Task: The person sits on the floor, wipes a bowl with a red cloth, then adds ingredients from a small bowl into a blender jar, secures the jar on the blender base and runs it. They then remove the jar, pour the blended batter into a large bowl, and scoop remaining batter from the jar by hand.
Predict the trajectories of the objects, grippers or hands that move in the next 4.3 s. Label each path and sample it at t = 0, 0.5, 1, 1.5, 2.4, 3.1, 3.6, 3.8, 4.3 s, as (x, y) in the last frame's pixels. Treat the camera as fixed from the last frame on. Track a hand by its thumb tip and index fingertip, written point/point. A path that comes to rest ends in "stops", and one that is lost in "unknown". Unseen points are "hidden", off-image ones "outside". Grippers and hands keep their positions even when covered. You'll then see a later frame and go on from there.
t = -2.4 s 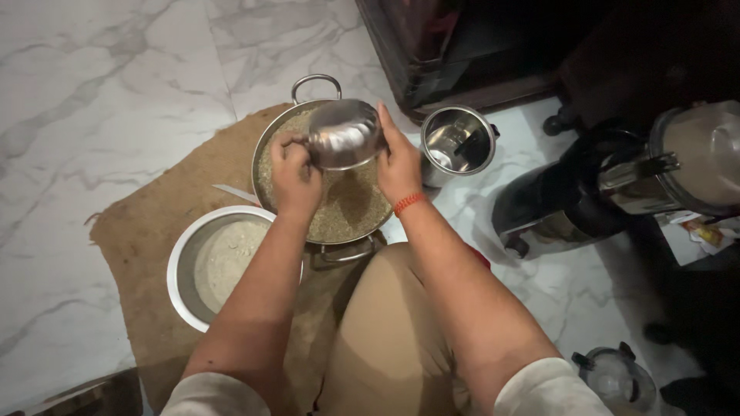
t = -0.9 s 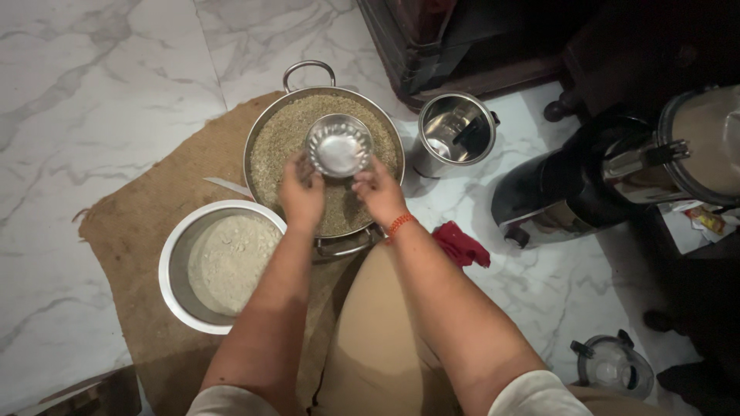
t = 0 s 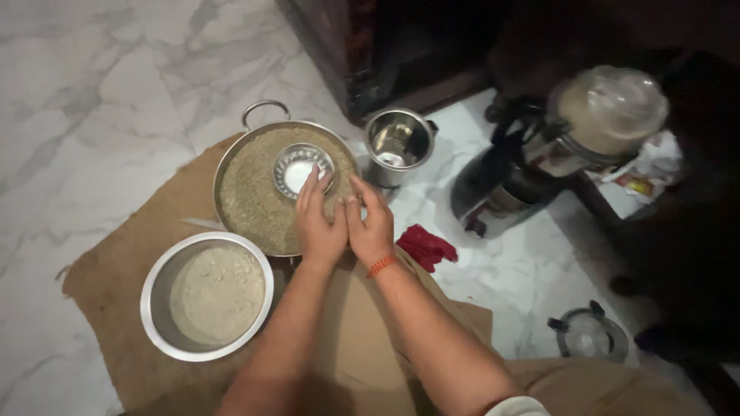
left hand: (340, 202)/(330, 175) (434, 228)/(434, 196) (553, 273)/(566, 238) (559, 276)/(568, 242) (596, 235)/(608, 195) (501, 258)/(496, 239) (475, 239)/(468, 228) (471, 236)/(461, 225) (473, 234)/(463, 224)
right hand: (350, 197)/(354, 175) (452, 232)/(464, 205) (570, 277)/(594, 253) (583, 276)/(612, 255) (614, 245)/(643, 220) (524, 261)/(534, 247) (483, 246)/(484, 241) (477, 243)/(479, 239) (476, 240)/(477, 239)

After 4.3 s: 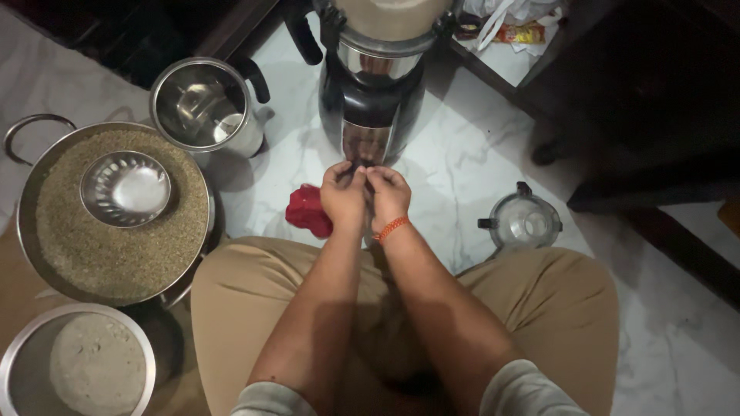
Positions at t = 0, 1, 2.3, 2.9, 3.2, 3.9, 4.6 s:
left hand: (362, 168)/(349, 161) (361, 166)/(349, 163) (356, 166)/(349, 165) (359, 170)/(347, 166) (360, 171)/(342, 165) (431, 228)/(379, 172) unknown
right hand: (371, 171)/(374, 169) (373, 169)/(376, 170) (365, 167)/(371, 173) (369, 170)/(373, 174) (370, 172)/(379, 167) (443, 213)/(491, 162) unknown

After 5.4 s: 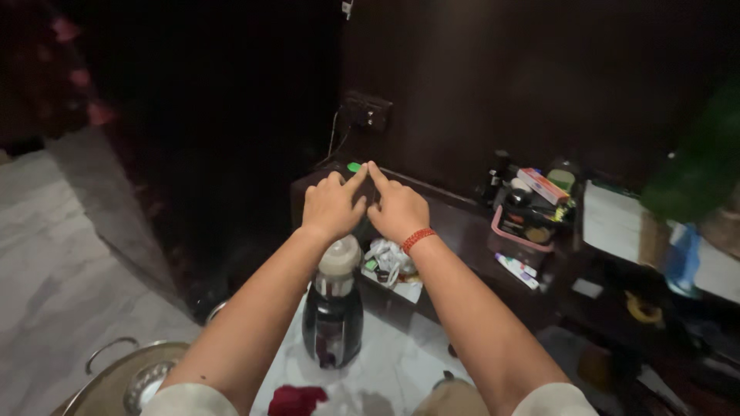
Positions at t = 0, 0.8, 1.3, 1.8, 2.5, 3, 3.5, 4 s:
steel blender jar with clear domed lid: (338, 263) (338, 263) (338, 263) (338, 263) (338, 263) (338, 263) (338, 263) (353, 225)
left hand: (364, 200)/(367, 166) (351, 163)/(356, 124) (350, 161)/(354, 123) (342, 163)/(350, 125) (342, 167)/(347, 126) (356, 196)/(354, 182) (348, 234)/(341, 208) (350, 261)/(340, 208)
right hand: (375, 206)/(371, 163) (371, 167)/(367, 123) (367, 160)/(359, 121) (369, 156)/(356, 123) (373, 157)/(359, 120) (354, 169)/(354, 160) (348, 230)/(350, 210) (345, 260)/(355, 212)

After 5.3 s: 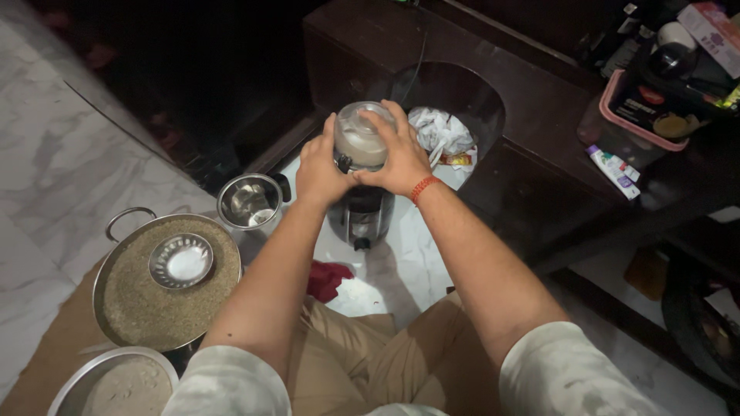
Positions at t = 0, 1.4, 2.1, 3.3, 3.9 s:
steel blender jar with clear domed lid: (363, 141) (365, 142) (360, 139) (400, 192) (395, 248)
left hand: (364, 180)/(330, 115) (358, 188)/(326, 140) (357, 181)/(328, 162) (375, 227)/(354, 220) (374, 283)/(358, 261)
right hand: (360, 181)/(363, 113) (349, 214)/(389, 165) (342, 208)/(379, 162) (388, 242)/(410, 203) (397, 291)/(412, 253)

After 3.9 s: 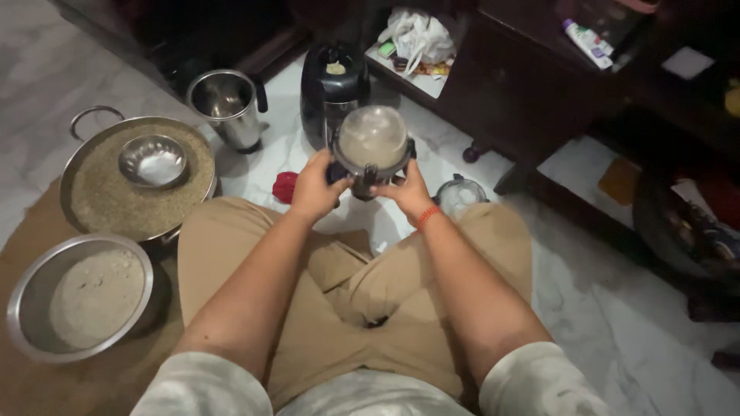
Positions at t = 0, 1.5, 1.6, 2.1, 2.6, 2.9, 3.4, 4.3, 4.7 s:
steel blender jar with clear domed lid: (372, 146) (358, 174) (358, 172) (353, 176) (351, 175) (353, 175) (357, 177) (362, 169) (360, 167)
left hand: (350, 182)/(334, 158) (337, 169)/(328, 162) (340, 168)/(327, 157) (338, 168)/(319, 157) (357, 203)/(355, 205) (336, 195)/(334, 202) (325, 189)/(324, 189) (357, 202)/(359, 208) (360, 195)/(362, 209)
right hand: (374, 190)/(391, 154) (394, 175)/(404, 163) (393, 174)/(395, 166) (363, 208)/(369, 211) (366, 203)/(366, 202) (369, 197)/(372, 197) (390, 175)/(390, 172) (366, 205)/(363, 208) (367, 194)/(372, 209)

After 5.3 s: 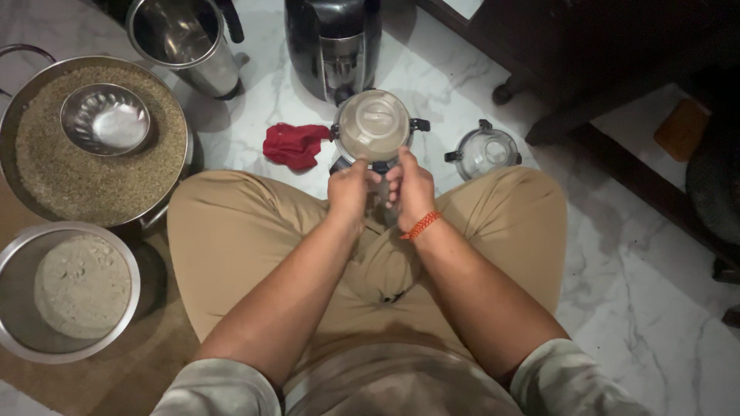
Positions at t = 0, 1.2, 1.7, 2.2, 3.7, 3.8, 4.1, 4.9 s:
left hand: (360, 158)/(374, 177) (346, 158)/(343, 154) (358, 169)/(358, 166) (363, 167)/(365, 171) (340, 145)/(350, 159) (346, 155)/(351, 163) (360, 160)/(368, 169) (326, 127)/(311, 110)
right hand: (406, 149)/(394, 175) (440, 119)/(437, 108) (390, 171)/(383, 170) (373, 170)/(369, 177) (397, 156)/(390, 164) (388, 164)/(383, 169) (376, 173)/(374, 177) (371, 171)/(373, 166)

